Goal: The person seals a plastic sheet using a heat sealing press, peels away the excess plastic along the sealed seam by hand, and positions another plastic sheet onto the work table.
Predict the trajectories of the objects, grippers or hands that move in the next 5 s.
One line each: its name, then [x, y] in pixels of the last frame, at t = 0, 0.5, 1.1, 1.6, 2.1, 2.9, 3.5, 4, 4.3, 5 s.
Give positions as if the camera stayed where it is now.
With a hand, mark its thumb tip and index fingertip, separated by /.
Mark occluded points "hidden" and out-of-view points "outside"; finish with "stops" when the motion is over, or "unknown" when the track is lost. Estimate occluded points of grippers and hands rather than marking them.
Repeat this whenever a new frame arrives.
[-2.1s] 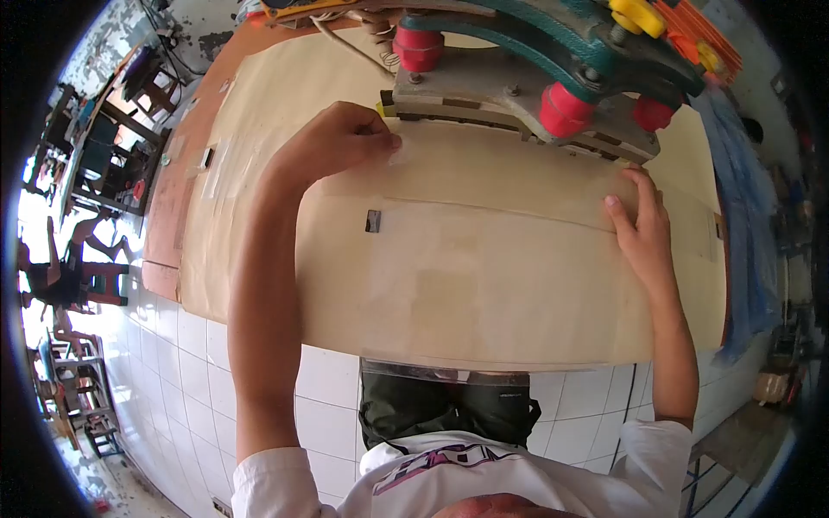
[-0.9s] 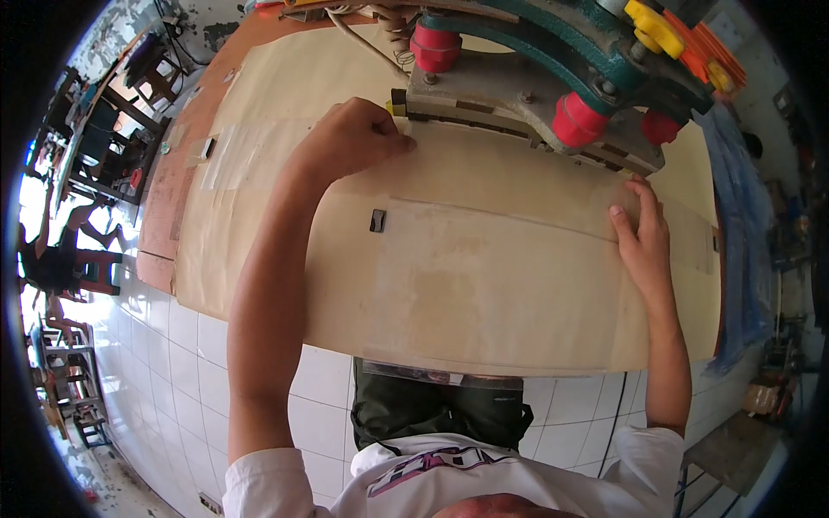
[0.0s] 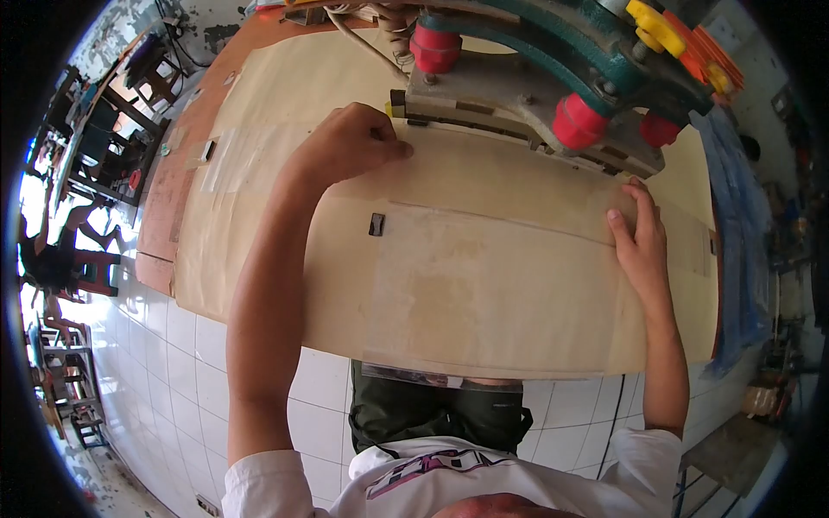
large clear plastic sheet: [501, 271] [501, 272] [504, 272] [507, 273] [514, 271] [519, 271] [508, 271] stops
narrow clear plastic strip: [526, 181] [526, 182] [530, 182] [531, 185] [541, 189] [546, 190] [531, 188] stops

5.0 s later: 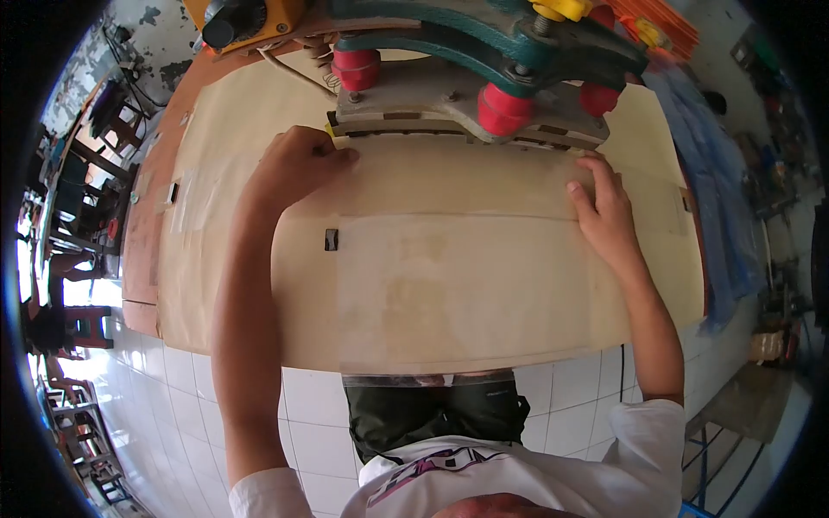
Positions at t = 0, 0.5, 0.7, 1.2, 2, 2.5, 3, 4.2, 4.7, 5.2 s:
narrow clear plastic strip: [470, 179] [471, 180] [471, 180] [472, 180] [500, 175] stops
left hand: [347, 157]/[324, 166] [350, 157]/[325, 167] [349, 157]/[324, 167] [345, 159]/[315, 168] [327, 193]/[315, 198] outside/[359, 471] unknown
right hand: [575, 185]/[582, 162] [576, 186]/[583, 163] [576, 184]/[584, 163] [577, 184]/[584, 163] [678, 160]/[671, 160] [698, 165]/[690, 163] [705, 167]/[699, 166] [720, 178]/[715, 171] stops

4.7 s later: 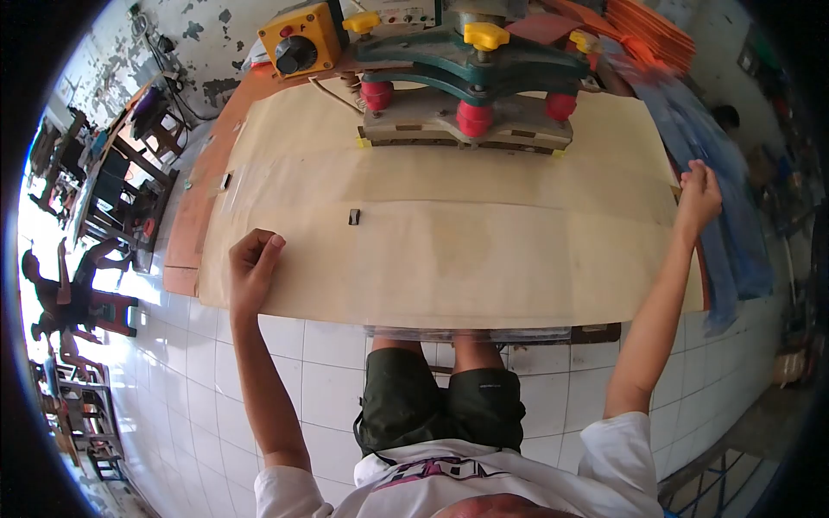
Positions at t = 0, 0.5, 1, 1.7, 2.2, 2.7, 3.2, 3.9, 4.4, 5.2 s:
large clear plastic sheet: [464, 240] [464, 240] [464, 240] [464, 240] [464, 240] [464, 240] [462, 238] [436, 293] [500, 299] [493, 358]
narrow clear plastic strip: [486, 179] [486, 179] [492, 179] [502, 170] [513, 235] [620, 178] hidden hidden hidden hidden
left hand: [280, 236]/[280, 248] [276, 240]/[277, 251] [277, 240]/[279, 251] [278, 240]/[279, 252] [276, 238]/[278, 252] [275, 238]/[277, 250] [274, 236]/[277, 248] [324, 225]/[300, 177] [313, 260]/[303, 266] [339, 367]/[321, 356]
right hand: [697, 161]/[690, 160] [694, 162]/[687, 162] [654, 177]/[666, 178] [641, 192]/[660, 178] [619, 324]/[615, 318] [688, 182]/[716, 151] [574, 207]/[580, 172] [611, 284]/[621, 286] [709, 326]/[683, 344] [716, 318]/[699, 337]

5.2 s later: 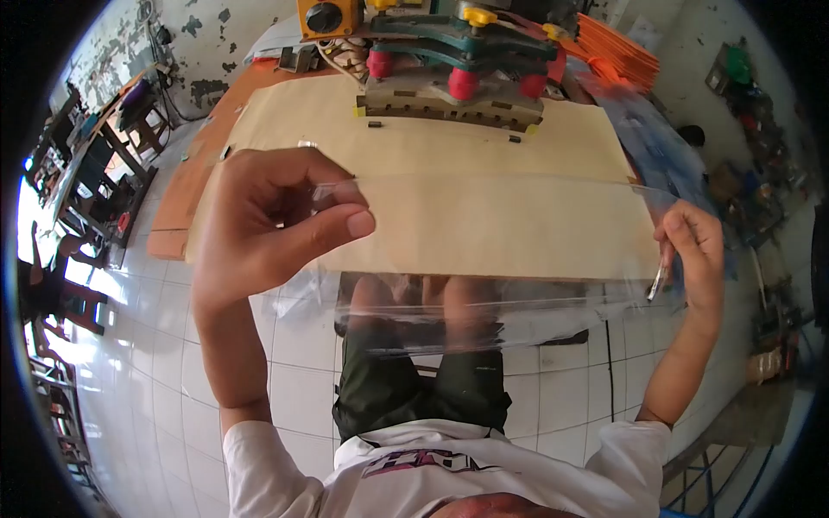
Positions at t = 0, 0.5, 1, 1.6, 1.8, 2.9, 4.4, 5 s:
large clear plastic sheet: [486, 259] [487, 227] [493, 148] [482, 159] [475, 159] [470, 172] [474, 160] [481, 161]
left hand: [367, 210]/[347, 212] [445, 163]/[430, 159] [501, 41]/[484, 39] [434, 45]/[437, 51] [423, 51]/[427, 58] [456, 74]/[441, 64] [441, 78]/[434, 63] [460, 62]/[458, 48]
right hand: [670, 212]/[663, 243] [626, 158]/[633, 113] [527, 41]/[531, 59] [516, 69]/[522, 73] [516, 73]/[522, 73] [475, 56]/[486, 68] [510, 37]/[502, 58] [493, 56]/[492, 56]

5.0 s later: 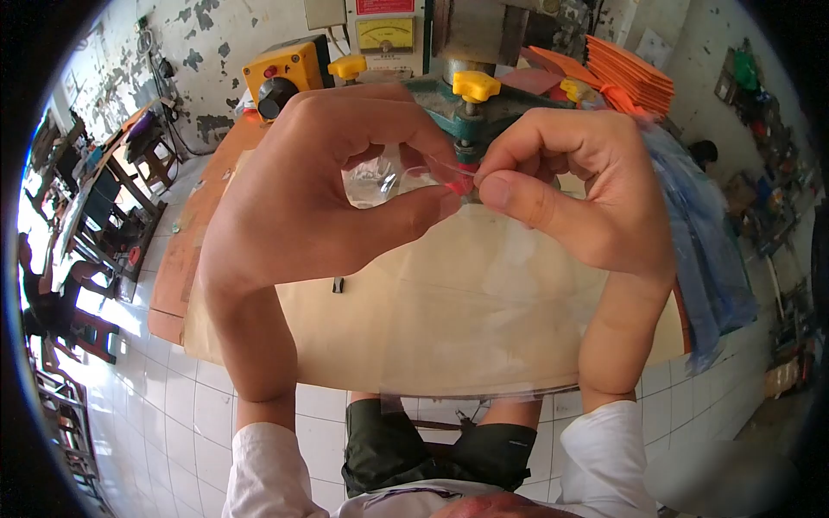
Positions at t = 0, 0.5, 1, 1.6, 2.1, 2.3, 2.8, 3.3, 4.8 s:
large clear plastic sheet: [479, 298] [471, 297] [473, 298] [486, 291] [493, 292] [495, 299] [485, 280] [479, 282] [462, 316]
left hand: [440, 206]/[437, 182] [400, 187]/[422, 167] [444, 201]/[432, 195] [417, 188]/[401, 176] [438, 192]/[433, 167] [484, 249]/[489, 190] [450, 188]/[461, 164] [439, 171]/[452, 159] [429, 187]/[433, 184]
right hand: [491, 197]/[490, 188] [492, 193]/[492, 194] [481, 204]/[491, 205] [553, 207]/[560, 204] [566, 208]/[575, 205] [548, 208]/[557, 205] [534, 197]/[544, 195] [520, 195]/[530, 193] [472, 190]/[476, 177]

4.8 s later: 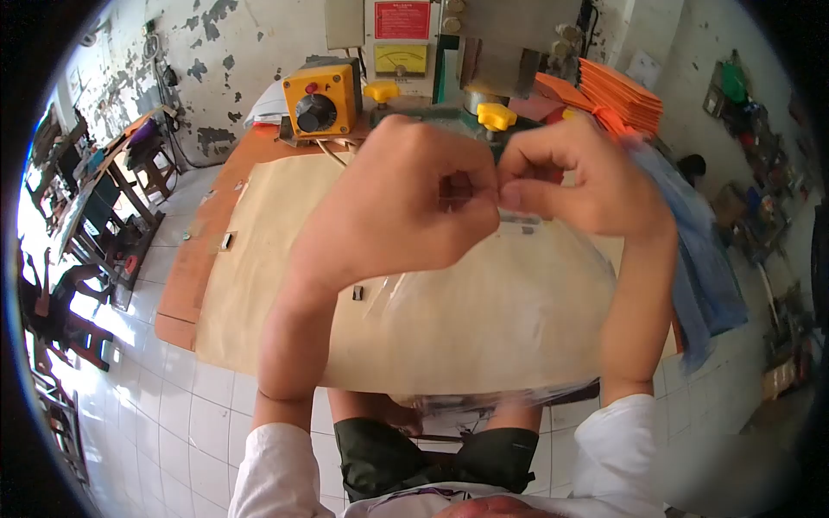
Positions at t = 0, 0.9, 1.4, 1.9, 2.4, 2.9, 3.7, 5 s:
large clear plastic sheet: [499, 304] [465, 273] [479, 265] [483, 275] [491, 259] [488, 266] [486, 263] [476, 269]
left hand: [475, 200]/[477, 198] [439, 156]/[432, 161] [437, 159]/[436, 165] [479, 183]/[476, 183] [445, 156]/[444, 161] [471, 176]/[468, 175] [468, 182]/[463, 179] [496, 192]/[485, 195]
right hand: [506, 203]/[507, 193] [519, 168]/[522, 172] [527, 166]/[532, 171] [506, 185]/[513, 179] [541, 173]/[542, 169] [524, 170]/[527, 167] [547, 171]/[542, 166] [533, 179]/[515, 147]

